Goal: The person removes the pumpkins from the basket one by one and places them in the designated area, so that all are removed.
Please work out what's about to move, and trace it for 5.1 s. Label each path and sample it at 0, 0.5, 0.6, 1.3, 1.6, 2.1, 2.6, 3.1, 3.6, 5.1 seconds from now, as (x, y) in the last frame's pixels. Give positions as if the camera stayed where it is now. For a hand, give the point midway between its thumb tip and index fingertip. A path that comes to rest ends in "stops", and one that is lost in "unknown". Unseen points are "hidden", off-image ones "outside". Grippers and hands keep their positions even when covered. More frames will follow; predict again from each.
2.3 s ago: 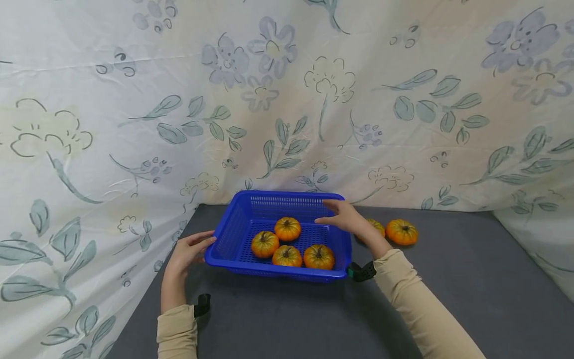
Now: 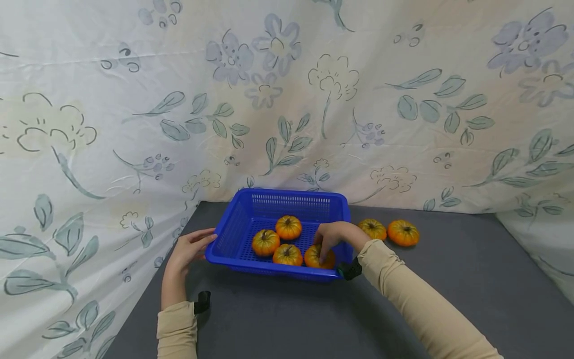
small orange pumpkin: (319, 257) (319, 257) (319, 257) (315, 259) (314, 260) (314, 260) (314, 259) (313, 259) (311, 254) (317, 224)
right hand: (318, 255) (317, 253) (316, 253) (315, 258) (314, 259) (314, 257) (314, 257) (314, 258) (313, 251) (319, 222)

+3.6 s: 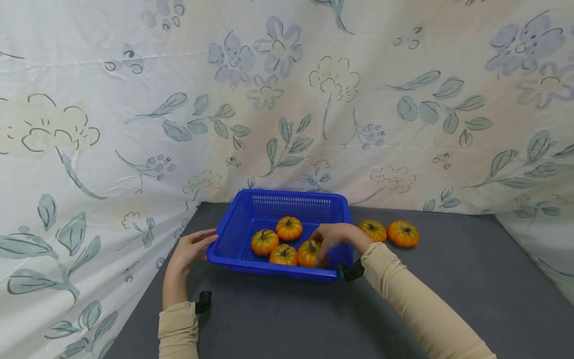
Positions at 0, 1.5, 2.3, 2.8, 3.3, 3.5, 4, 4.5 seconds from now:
small orange pumpkin: (312, 254) (318, 224) (343, 212) (365, 212) (387, 211) (395, 211) (415, 215) (430, 225)
right hand: (313, 251) (320, 222) (346, 210) (369, 208) (391, 208) (400, 209) (422, 212) (437, 221)

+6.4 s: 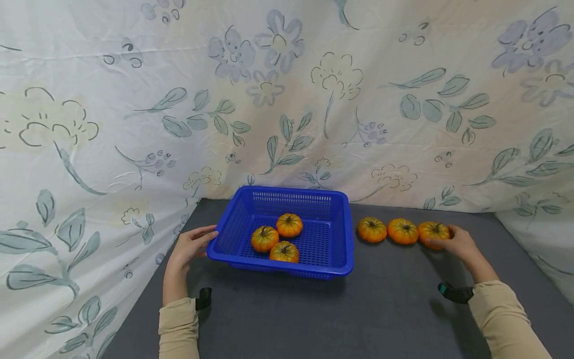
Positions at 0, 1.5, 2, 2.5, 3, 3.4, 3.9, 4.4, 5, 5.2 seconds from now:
right hand: (446, 233) (387, 198) (368, 197) (350, 199) (336, 203) (325, 205) (311, 211) (297, 227) (290, 245) (289, 247)

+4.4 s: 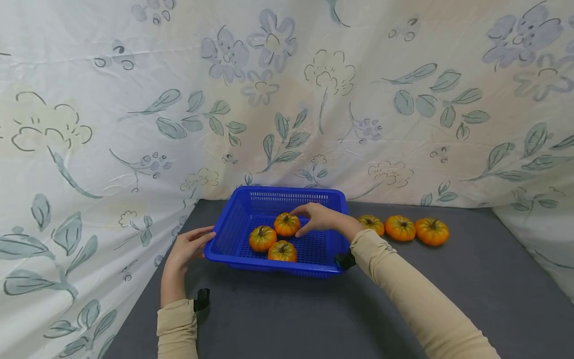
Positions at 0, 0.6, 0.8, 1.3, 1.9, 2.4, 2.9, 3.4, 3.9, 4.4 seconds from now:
right hand: (294, 225) (287, 244) (285, 246) (284, 247) (282, 248) (281, 251) (281, 251) (281, 250) (281, 246) (283, 237)

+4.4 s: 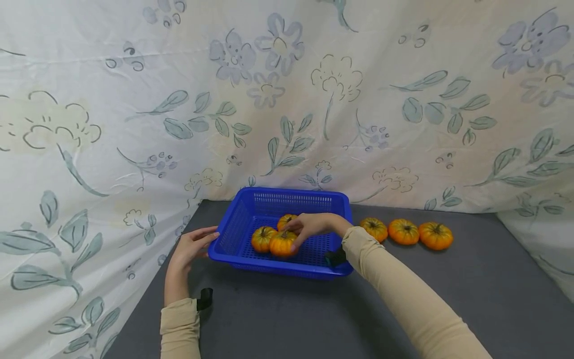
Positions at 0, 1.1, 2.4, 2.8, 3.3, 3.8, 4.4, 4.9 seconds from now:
small orange pumpkin: (284, 244) (306, 226) (359, 225) (371, 235) (375, 247) (376, 253) (374, 248) (373, 247)
right hand: (287, 239) (311, 222) (368, 222) (379, 233) (383, 244) (384, 250) (380, 247) (381, 240)

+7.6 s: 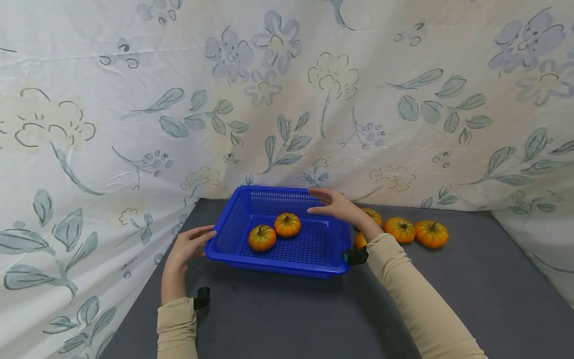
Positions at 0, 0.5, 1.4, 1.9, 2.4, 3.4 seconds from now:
right hand: (311, 200) (301, 203) (294, 219) (292, 222) (291, 224) (291, 227)

